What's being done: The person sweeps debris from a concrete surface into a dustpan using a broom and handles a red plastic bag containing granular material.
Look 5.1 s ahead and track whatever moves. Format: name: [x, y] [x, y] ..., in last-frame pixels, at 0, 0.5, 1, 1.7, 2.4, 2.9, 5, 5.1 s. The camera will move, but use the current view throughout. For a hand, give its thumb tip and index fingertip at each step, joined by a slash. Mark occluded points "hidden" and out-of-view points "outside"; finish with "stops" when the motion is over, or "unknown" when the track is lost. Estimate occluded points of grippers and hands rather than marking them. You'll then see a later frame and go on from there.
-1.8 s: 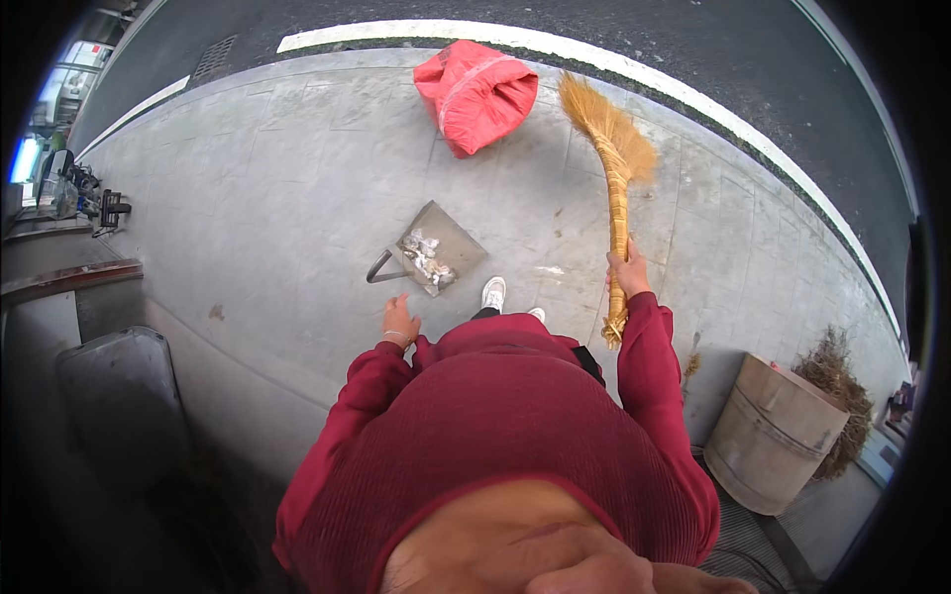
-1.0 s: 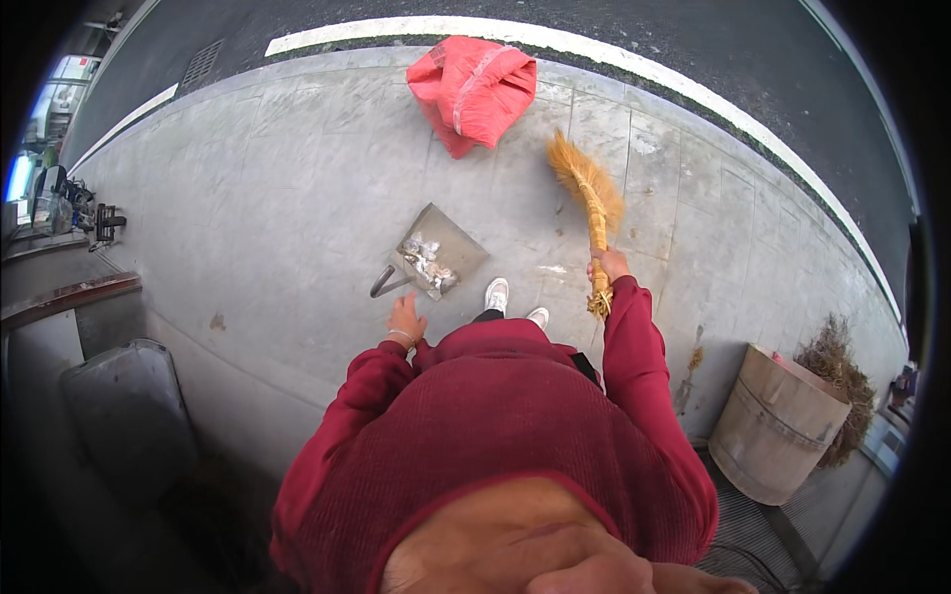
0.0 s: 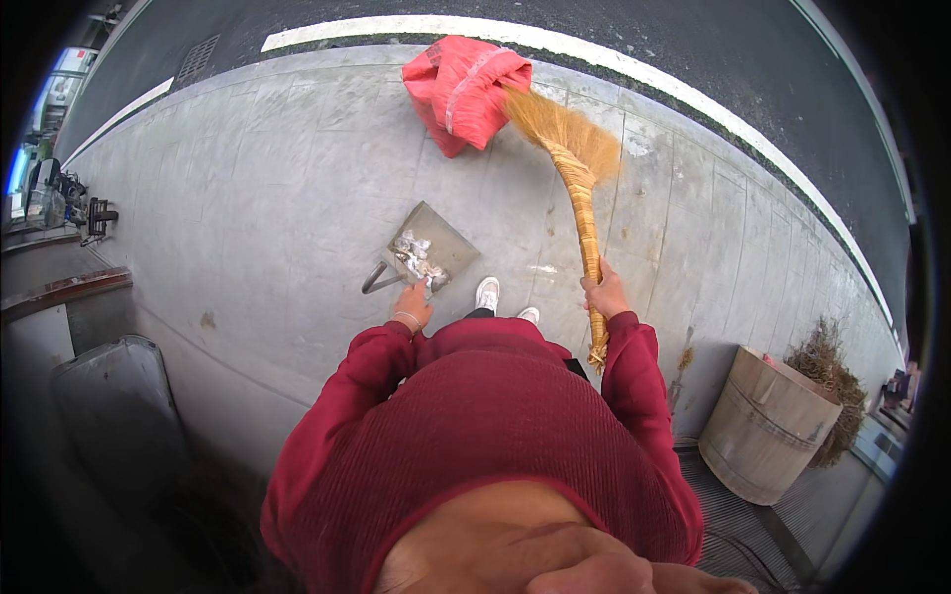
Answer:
straw broom: [580, 190] [544, 189] [512, 90] [563, 75] [592, 43] [585, 46] [667, 90] [667, 86]
red plastic sack: [465, 92] [452, 91] [442, 81] [456, 82] [451, 95] stops
left hand: [429, 306]/[425, 280] [429, 303]/[422, 279] [420, 304]/[408, 283] [466, 251]/[452, 229] [496, 154]/[482, 138] [501, 145]/[484, 134] [650, 252]/[634, 252] [650, 254]/[633, 254]
right hand: [585, 281]/[599, 257] [575, 287]/[588, 260] [547, 179]/[561, 150] [613, 153]/[614, 121] [668, 130]/[666, 98] [672, 105]/[658, 75] [734, 115]/[713, 98] [738, 114]/[716, 96]

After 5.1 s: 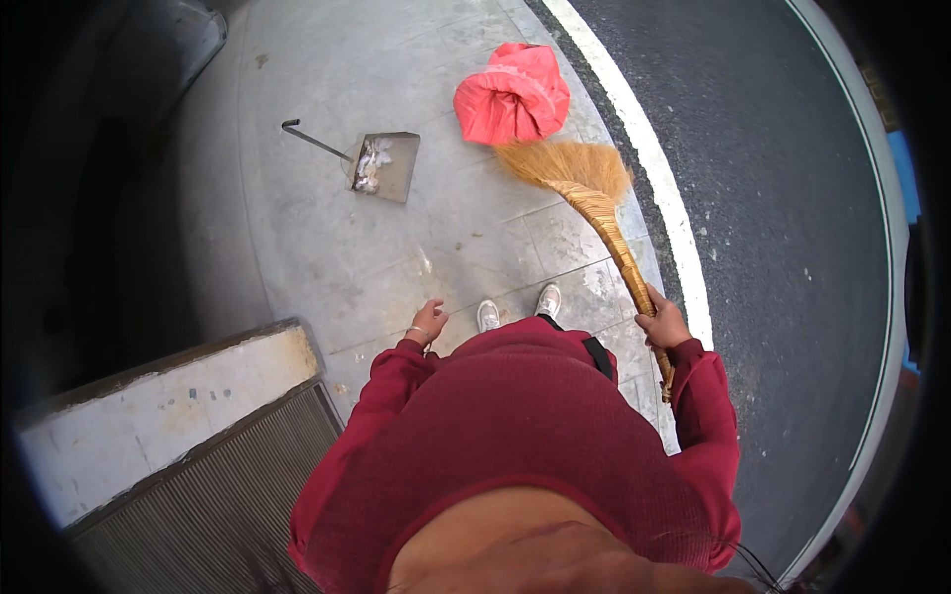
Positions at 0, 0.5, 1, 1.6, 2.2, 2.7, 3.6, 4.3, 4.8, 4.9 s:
straw broom: [602, 220] [561, 212] [612, 246] [580, 246] [559, 248] [612, 183] [618, 240] [547, 215] [523, 201] [506, 216]
left hand: [446, 315]/[441, 302] [436, 316]/[431, 302] [437, 311]/[433, 297] [433, 317]/[429, 303] [439, 316]/[435, 302] [448, 317]/[444, 304] [444, 328]/[439, 316] [450, 374]/[444, 365] [437, 382]/[432, 373] [436, 389]/[431, 380]
right hand: [641, 319]/[648, 286] [568, 279]/[573, 268] [611, 322]/[617, 304] [585, 313]/[588, 302] [574, 313]/[575, 300] [614, 260]/[621, 246] [619, 289]/[622, 279] [563, 286]/[566, 270] [523, 256]/[529, 248] [513, 274]/[517, 265]

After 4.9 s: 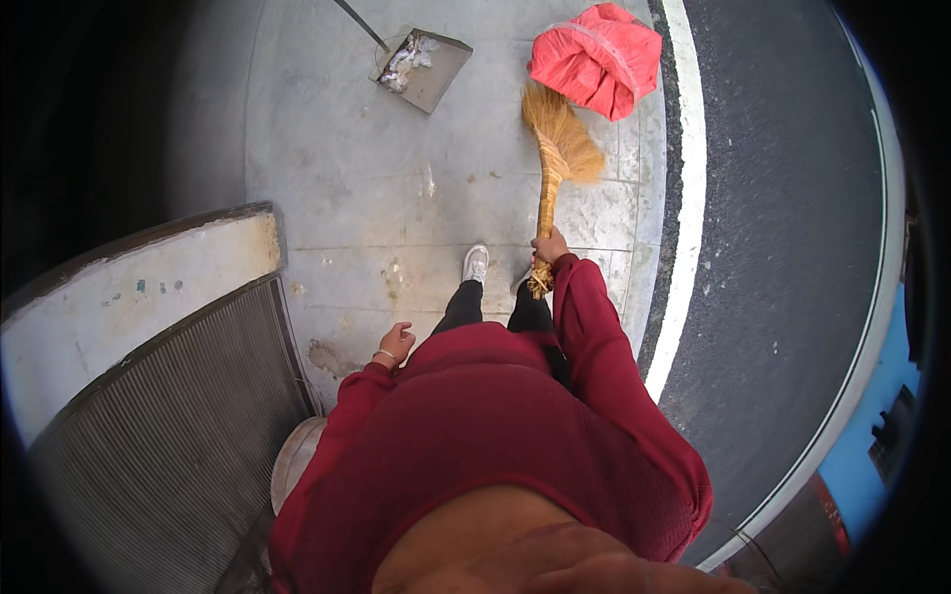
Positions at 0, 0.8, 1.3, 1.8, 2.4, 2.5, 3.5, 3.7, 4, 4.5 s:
straw broom: [551, 178] [564, 262] [524, 180] [542, 188] [533, 137] [528, 147] [462, 206] [482, 237] [439, 215] [414, 166]
left hand: [413, 334]/[409, 322] [390, 302]/[389, 289] [395, 283]/[392, 271] [394, 305]/[389, 293] [366, 260]/[365, 247] [350, 234]/[352, 222] [279, 127]/[287, 113] [288, 91]/[297, 69] [323, 25]/outside [359, 13]/[359, 13]
right hand: [536, 242]/[543, 233] [536, 273]/[537, 287] [542, 246]/[530, 249] [526, 240]/[527, 248] [518, 205]/[523, 208] [521, 228]/[525, 233] [414, 293]/[417, 296] [405, 286]/[405, 291] [365, 236]/[364, 240] [332, 196]/[331, 200]

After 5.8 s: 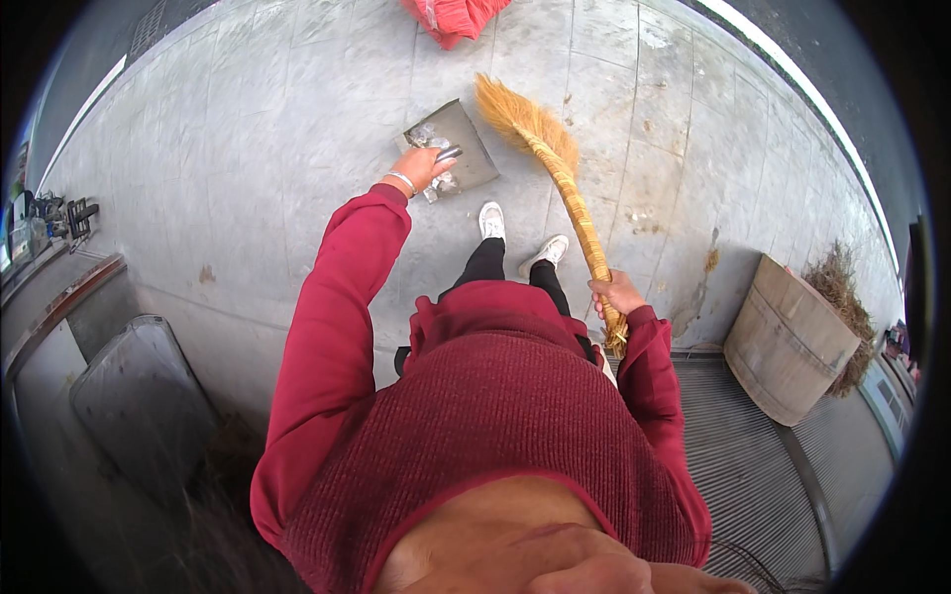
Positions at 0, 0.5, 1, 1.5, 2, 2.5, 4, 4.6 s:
straw broom: [562, 175] [531, 193] [550, 209] [548, 159] [514, 192] [520, 198] [573, 211] [569, 214]
long-handled metal dustpan: [452, 150] [446, 145] [434, 158] [426, 168] [414, 176] [418, 186] [409, 190] [423, 175]
left hand: [454, 161]/[439, 163] [458, 159]/[444, 160] [438, 177]/[423, 177] [421, 186]/[408, 188] [416, 192]/[401, 197] [410, 210]/[394, 214] [348, 278]/[343, 293] [355, 241]/[362, 258]
right hand: [590, 284]/[595, 289] [571, 293]/[575, 294] [571, 304]/[577, 309] [593, 262]/[599, 261] [580, 277]/[586, 276] [565, 282]/[570, 281] [600, 279]/[607, 288] [588, 278]/[598, 273]

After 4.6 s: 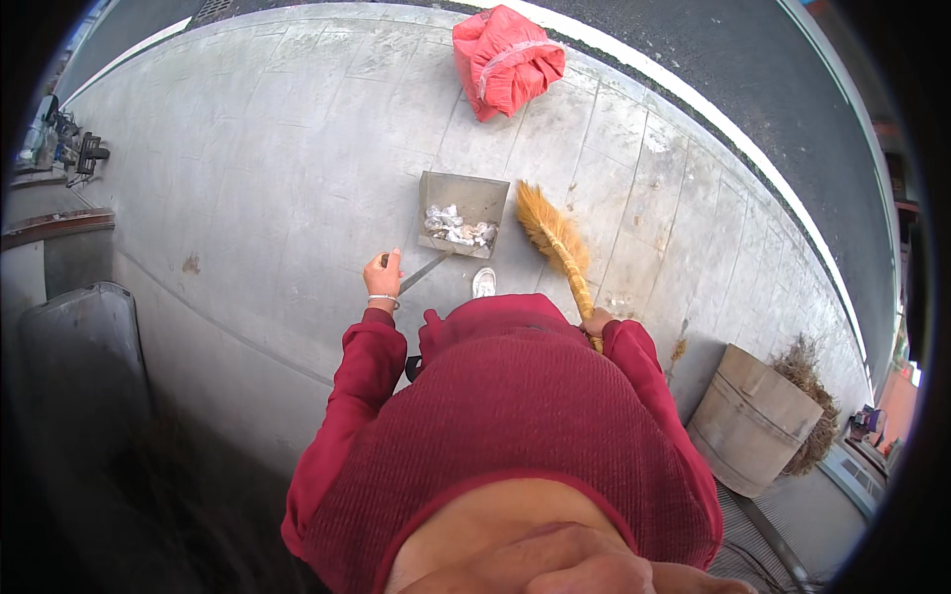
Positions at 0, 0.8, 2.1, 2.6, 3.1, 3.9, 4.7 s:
straw broom: [574, 273] [614, 136] [619, 56] [594, 63] [582, 93] [572, 98] [586, 116]
long-handled metal dustpan: [462, 214] [419, 254] [388, 217] stops
red plastic sack: [507, 62] [507, 62] [507, 62] [507, 62] [510, 3] [521, 26] [518, 42]
left hand: [396, 250]/[396, 268] [393, 273]/[386, 279] [437, 221]/[417, 201] [439, 166]/[424, 148] [431, 158]/[422, 143] [441, 149]/[436, 133] [441, 163]/[437, 147]
right hand: [584, 330]/[591, 327] [641, 210]/[643, 191] [666, 148]/[661, 129] [629, 133]/[631, 130] [598, 140]/[604, 143] [586, 141]/[588, 145] [590, 142]/[591, 147]

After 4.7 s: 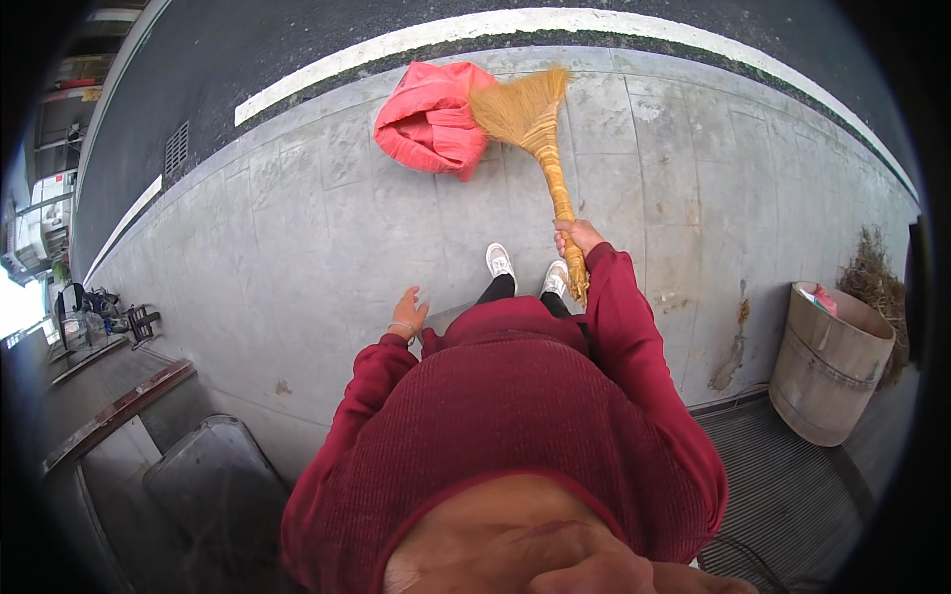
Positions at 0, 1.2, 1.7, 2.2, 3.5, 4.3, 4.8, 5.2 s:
straw broom: [548, 159] [646, 192] [622, 189] stops
red plastic sack: [434, 119] [440, 121] [440, 121] [430, 117] [436, 104] [462, 94] [441, 101] [452, 94]
left hand: [426, 305]/[416, 287] [445, 311]/[434, 293] [435, 282]/[427, 268] [419, 197]/[413, 186] [408, 99]/[399, 106] [424, 117]/[430, 113] [390, 124]/[388, 115] [388, 93]/[390, 86]
right hand: [554, 224]/[559, 226] [641, 275]/[653, 270] [569, 203]/[574, 197] [456, 146]/[446, 131] [519, 77]/[520, 78] [476, 59]/[455, 35] [466, 56]/[459, 36] [487, 118]/[474, 113]

